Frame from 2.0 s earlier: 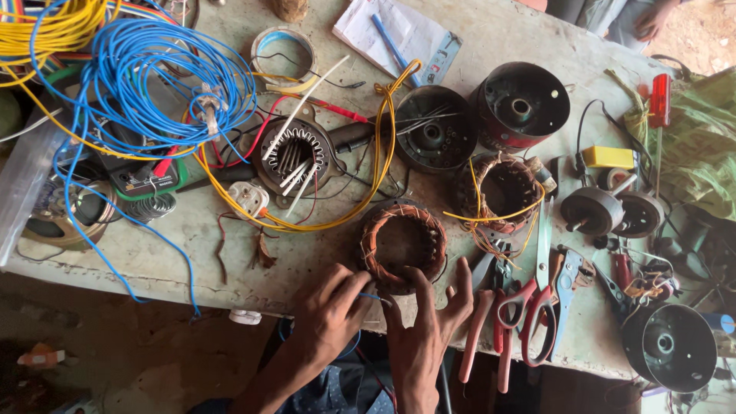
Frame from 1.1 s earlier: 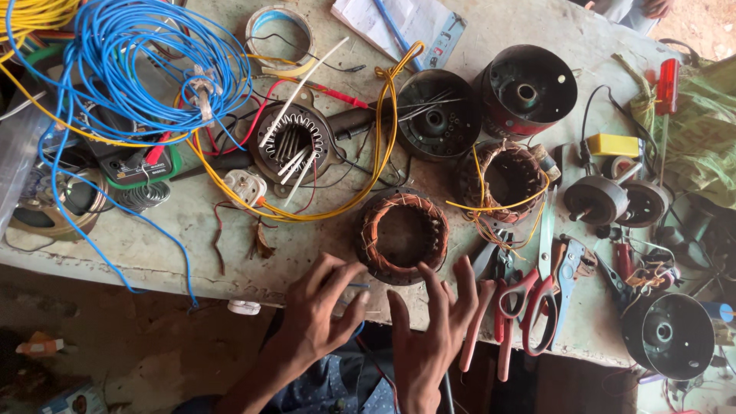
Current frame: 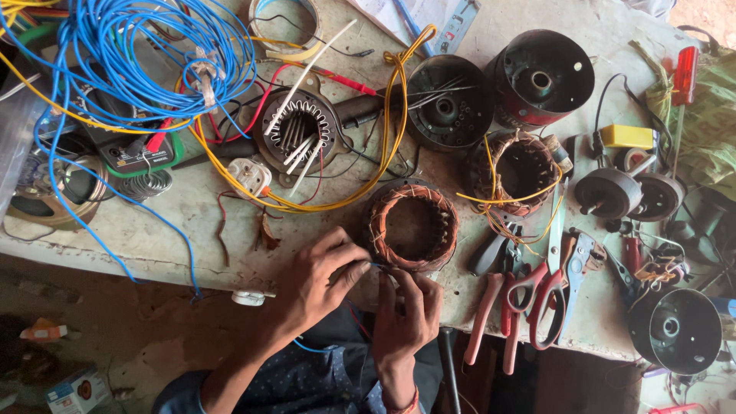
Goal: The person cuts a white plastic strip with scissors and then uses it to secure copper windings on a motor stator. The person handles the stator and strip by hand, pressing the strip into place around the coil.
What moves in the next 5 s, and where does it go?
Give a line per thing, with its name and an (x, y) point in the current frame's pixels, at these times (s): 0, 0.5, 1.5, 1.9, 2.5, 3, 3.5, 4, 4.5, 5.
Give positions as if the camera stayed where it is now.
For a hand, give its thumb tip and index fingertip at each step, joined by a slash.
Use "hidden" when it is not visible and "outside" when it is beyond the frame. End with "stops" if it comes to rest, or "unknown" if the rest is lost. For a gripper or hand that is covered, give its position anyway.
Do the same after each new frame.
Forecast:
short blue wire: (375, 265) (372, 260) (366, 258) (370, 270) (381, 280) (365, 281) (373, 283) (376, 286) (361, 287) (362, 285)
copper-wound motor stator: (413, 227) (413, 227) (407, 224) (401, 226) (394, 231) (386, 232) stops
left hand: (368, 265)/(365, 259) (366, 261)/(364, 253) (354, 258)/(378, 232) (354, 275)/(373, 246) (372, 288)/(379, 252) (357, 290)/(357, 273) (366, 290)/(368, 279) (367, 292)/(369, 282) (352, 290)/(353, 280) (353, 288)/(353, 279)
right hand: (386, 276)/(399, 270) (380, 268)/(390, 262) (378, 271)/(388, 265) (390, 278)/(394, 272) (402, 287)/(412, 278) (399, 294)/(408, 289) (397, 293)/(407, 286) (390, 293)/(402, 282) (385, 286)/(396, 281) (390, 299)/(400, 295)

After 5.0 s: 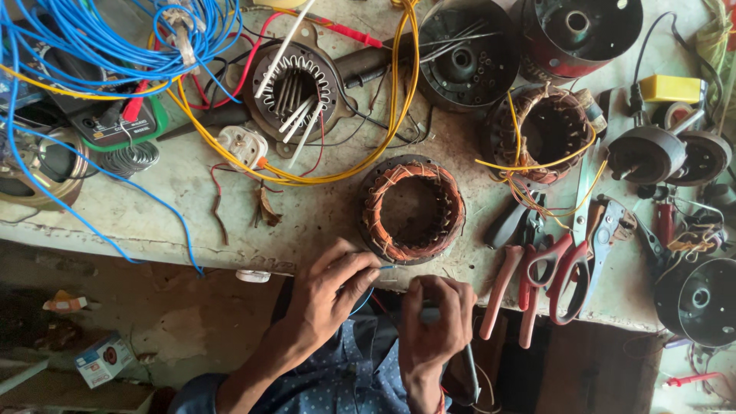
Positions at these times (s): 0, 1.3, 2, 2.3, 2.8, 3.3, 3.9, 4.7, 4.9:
right hand: (415, 281)/(426, 277) (406, 271)/(419, 266) (399, 272)/(411, 264) (401, 270)/(410, 263) (403, 266)/(412, 262) (400, 268)/(414, 265) (400, 261)/(408, 258) (394, 277)/(413, 268) (401, 279)/(418, 271)

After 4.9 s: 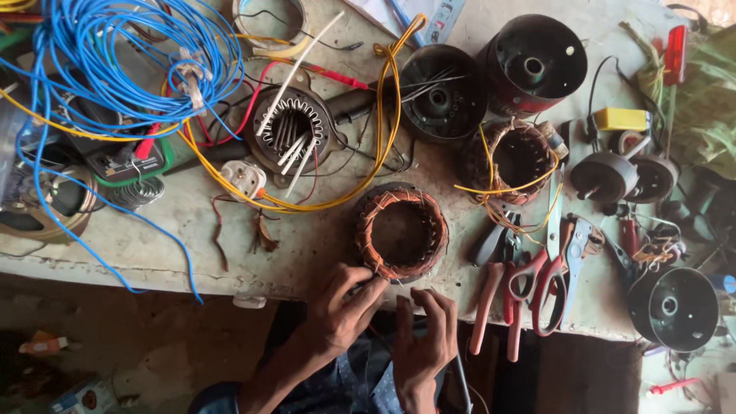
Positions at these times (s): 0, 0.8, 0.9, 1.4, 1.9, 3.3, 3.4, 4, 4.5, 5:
left hand: (378, 290)/(384, 274) (383, 289)/(389, 273) (382, 289)/(390, 272) (386, 289)/(390, 273) (382, 291)/(391, 272) (382, 302)/(393, 277) (389, 302)/(396, 278) (395, 295)/(392, 284) stops
right hand: (404, 300)/(419, 291) (403, 284)/(411, 278) (403, 285)/(410, 280) (409, 296)/(418, 287) (400, 301)/(411, 289) (410, 286)/(416, 280) (409, 287)/(415, 282) (408, 290)/(415, 286) (406, 294)/(415, 285) (410, 295)/(422, 291)

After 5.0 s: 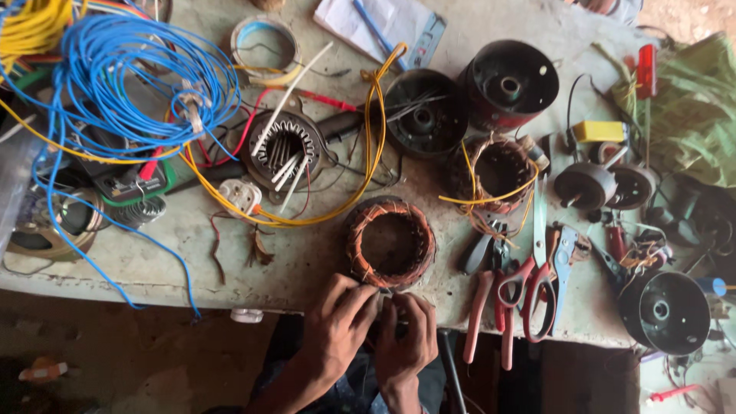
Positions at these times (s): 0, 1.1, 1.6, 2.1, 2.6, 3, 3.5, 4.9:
left hand: (373, 296)/(372, 287) (375, 291)/(375, 279) (376, 294)/(378, 280) (373, 300)/(378, 281) (376, 293)/(377, 281) (375, 296)/(378, 281) (375, 299)/(382, 279) (379, 294)/(386, 276)

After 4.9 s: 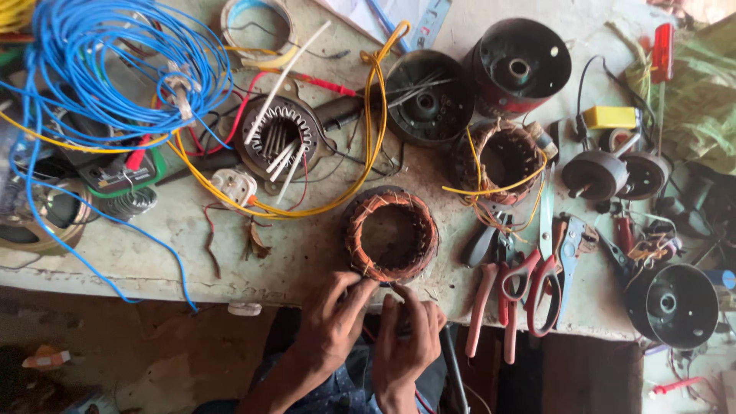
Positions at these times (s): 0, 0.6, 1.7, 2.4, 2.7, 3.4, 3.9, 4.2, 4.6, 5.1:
short blue wire: (384, 284) (388, 286) (389, 290) (391, 286) (393, 291) (396, 287) (398, 285) (404, 281) stops
left hand: (368, 293)/(375, 275) (373, 296)/(376, 281) (378, 300)/(379, 284) (382, 300)/(387, 283) (381, 300)/(383, 286) (384, 299)/(386, 281) (384, 296)/(388, 280) (390, 296)/(396, 274) (396, 288)/(398, 272) (389, 291)/(393, 271)
right hand: (390, 299)/(400, 287) (391, 292)/(404, 286) (395, 292)/(405, 289) (396, 294)/(410, 284) (400, 299)/(409, 287) (404, 290)/(411, 285) (407, 289)/(418, 280) (410, 284)/(419, 277) (413, 279)/(412, 272) (407, 286)/(417, 274)

